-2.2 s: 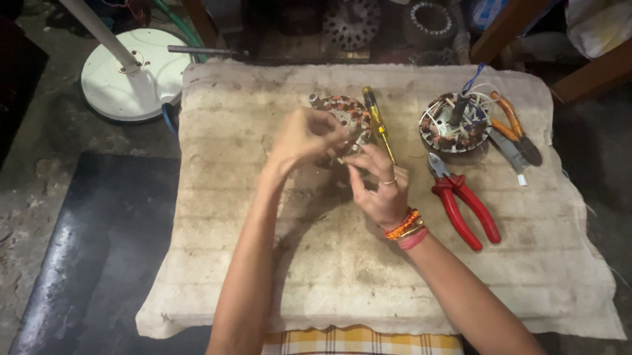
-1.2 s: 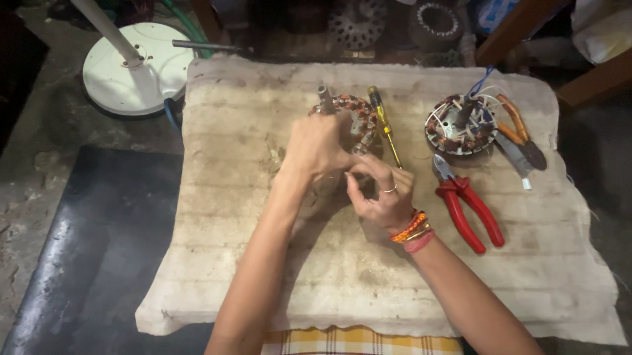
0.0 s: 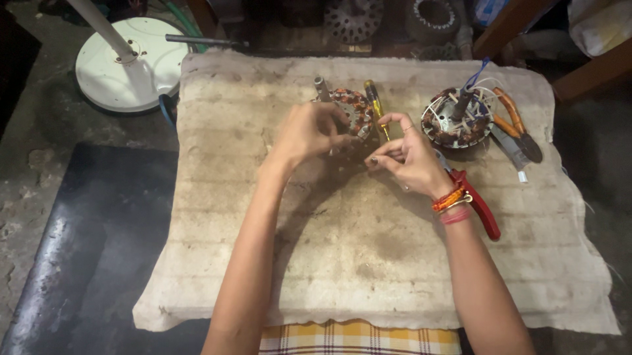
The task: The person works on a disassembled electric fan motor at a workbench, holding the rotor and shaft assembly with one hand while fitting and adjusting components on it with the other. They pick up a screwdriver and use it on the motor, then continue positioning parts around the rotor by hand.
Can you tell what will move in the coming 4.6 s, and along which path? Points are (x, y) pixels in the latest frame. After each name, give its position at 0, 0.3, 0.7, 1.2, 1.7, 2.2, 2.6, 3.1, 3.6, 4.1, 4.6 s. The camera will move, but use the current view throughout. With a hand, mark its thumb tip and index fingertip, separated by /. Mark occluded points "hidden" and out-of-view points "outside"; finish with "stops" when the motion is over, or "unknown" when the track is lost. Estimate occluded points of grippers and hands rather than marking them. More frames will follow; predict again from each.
left hand: (345, 142)/(343, 125) (346, 141)/(342, 124) (362, 138)/(342, 131) (359, 135)/(343, 129) (357, 135)/(344, 125) (357, 133)/(344, 125) (356, 132)/(344, 124) (356, 131)/(346, 121) (355, 133)/(345, 122) (356, 133)/(347, 123) (360, 135)/(355, 123)
right hand: (376, 158)/(380, 123) (374, 157)/(379, 125) (364, 160)/(376, 137) (371, 156)/(373, 145) (370, 158)/(365, 152) (373, 151)/(380, 143) (360, 161)/(371, 148) (386, 136)/(399, 125) (398, 126)/(403, 109) (395, 129)/(403, 109) (393, 123)/(413, 90)

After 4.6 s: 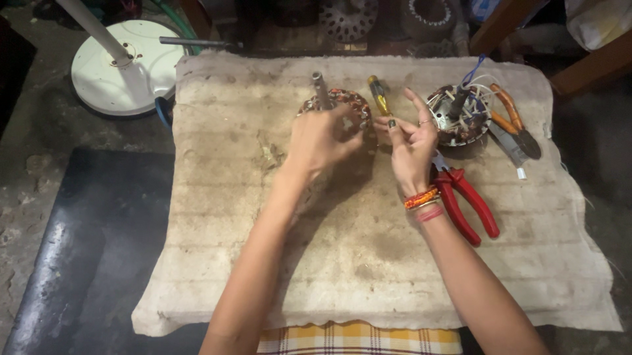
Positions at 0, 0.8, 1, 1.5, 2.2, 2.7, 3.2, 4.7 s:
left hand: (358, 134)/(353, 122) (364, 123)/(364, 115) (365, 122)/(366, 112) (361, 117)/(362, 108) (348, 114)/(352, 105) (342, 117)/(345, 116) (337, 114)/(343, 111) (347, 128)/(360, 119)
right hand: (391, 122)/(410, 88) (388, 120)/(409, 87) (371, 137)/(394, 97) (377, 134)/(395, 99) (373, 138)/(391, 102) (371, 137)/(391, 104) (373, 132)/(385, 106) (366, 154)/(372, 117)

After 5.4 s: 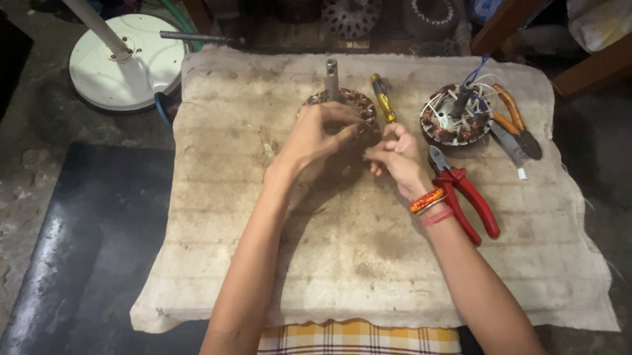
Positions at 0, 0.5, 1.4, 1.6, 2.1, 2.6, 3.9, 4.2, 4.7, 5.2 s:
left hand: (353, 130)/(360, 118) (355, 130)/(358, 120) (353, 130)/(353, 121) (354, 135)/(356, 121) (360, 147)/(367, 109) (362, 123)/(370, 99) (330, 102)/(334, 120) (327, 102)/(330, 117) (296, 129)/(304, 125) (353, 187)/(357, 198)
right hand: (368, 150)/(379, 134) (376, 148)/(386, 131) (386, 134)/(401, 113) (391, 141)/(396, 109) (379, 138)/(391, 111) (378, 137)/(380, 116) (355, 146)/(382, 96) (355, 147)/(382, 99) (360, 143)/(385, 97) (360, 146)/(378, 102)

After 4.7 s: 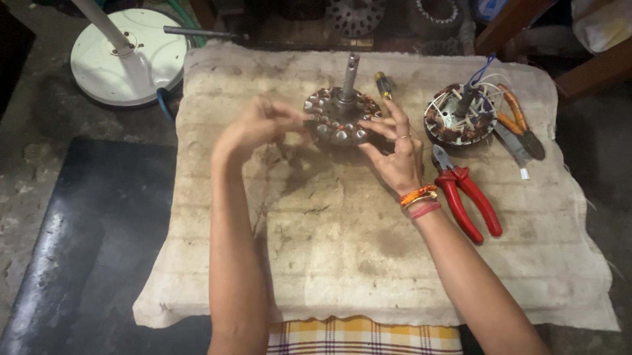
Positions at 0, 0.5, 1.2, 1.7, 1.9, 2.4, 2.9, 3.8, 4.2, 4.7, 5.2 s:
left hand: (299, 127)/(307, 122) (355, 185)/(359, 196) (344, 106)/(346, 105) (350, 151)/(368, 110) (348, 152)/(364, 114) (355, 159)/(367, 113) (340, 151)/(364, 108) (344, 157)/(363, 111) (355, 137)/(360, 110) stops
right hand: (362, 142)/(388, 96) (362, 144)/(382, 101) (362, 145)/(365, 122) (362, 146)/(364, 127) (361, 147)/(364, 128) (366, 147)/(360, 128) (363, 147)/(359, 126) (354, 150)/(359, 131) (364, 145)/(363, 120) (359, 147)/(390, 112) (363, 152)/(387, 108)

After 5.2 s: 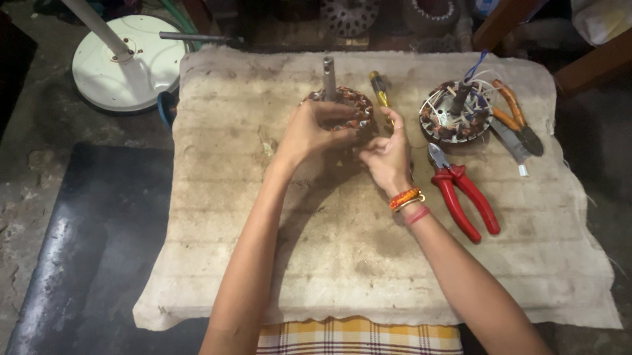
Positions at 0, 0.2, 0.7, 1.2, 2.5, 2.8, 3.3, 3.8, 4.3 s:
left hand: (351, 136)/(352, 108) (350, 136)/(351, 110) (352, 135)/(350, 110) (356, 132)/(352, 108) (353, 127)/(352, 108) (354, 126)/(355, 104) (354, 127)/(353, 107) (353, 123)/(352, 107) (352, 121)/(356, 102)
right hand: (362, 152)/(384, 107) (363, 150)/(386, 107) (375, 142)/(384, 106) (386, 140)/(379, 121) (369, 143)/(385, 107) (376, 132)/(396, 103) (391, 123)/(410, 104) (381, 125)/(392, 96) (372, 137)/(383, 93)

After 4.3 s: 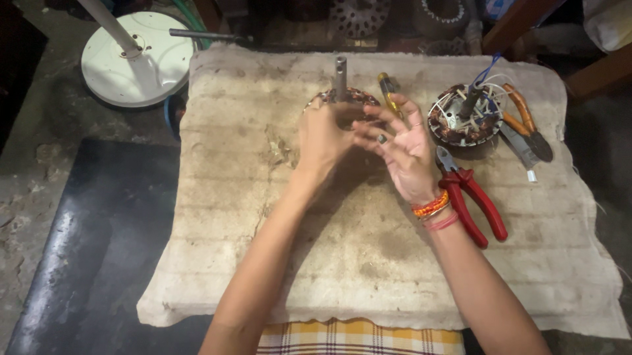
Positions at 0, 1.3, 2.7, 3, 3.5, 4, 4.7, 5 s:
blue wire spool: (176, 114) (176, 114) (176, 114) (176, 114) (176, 114) (168, 118) (158, 117) (138, 120)
left hand: (359, 122)/(363, 103) (341, 138)/(366, 131) (352, 139)/(365, 126) (355, 139)/(367, 125) stops
right hand: (379, 138)/(391, 95) (358, 156)/(374, 139) (390, 146)/(379, 119) (395, 149)/(381, 121) (416, 145)/(401, 122) (415, 144)/(420, 107) (435, 126)/(440, 101) (407, 146)/(407, 114)

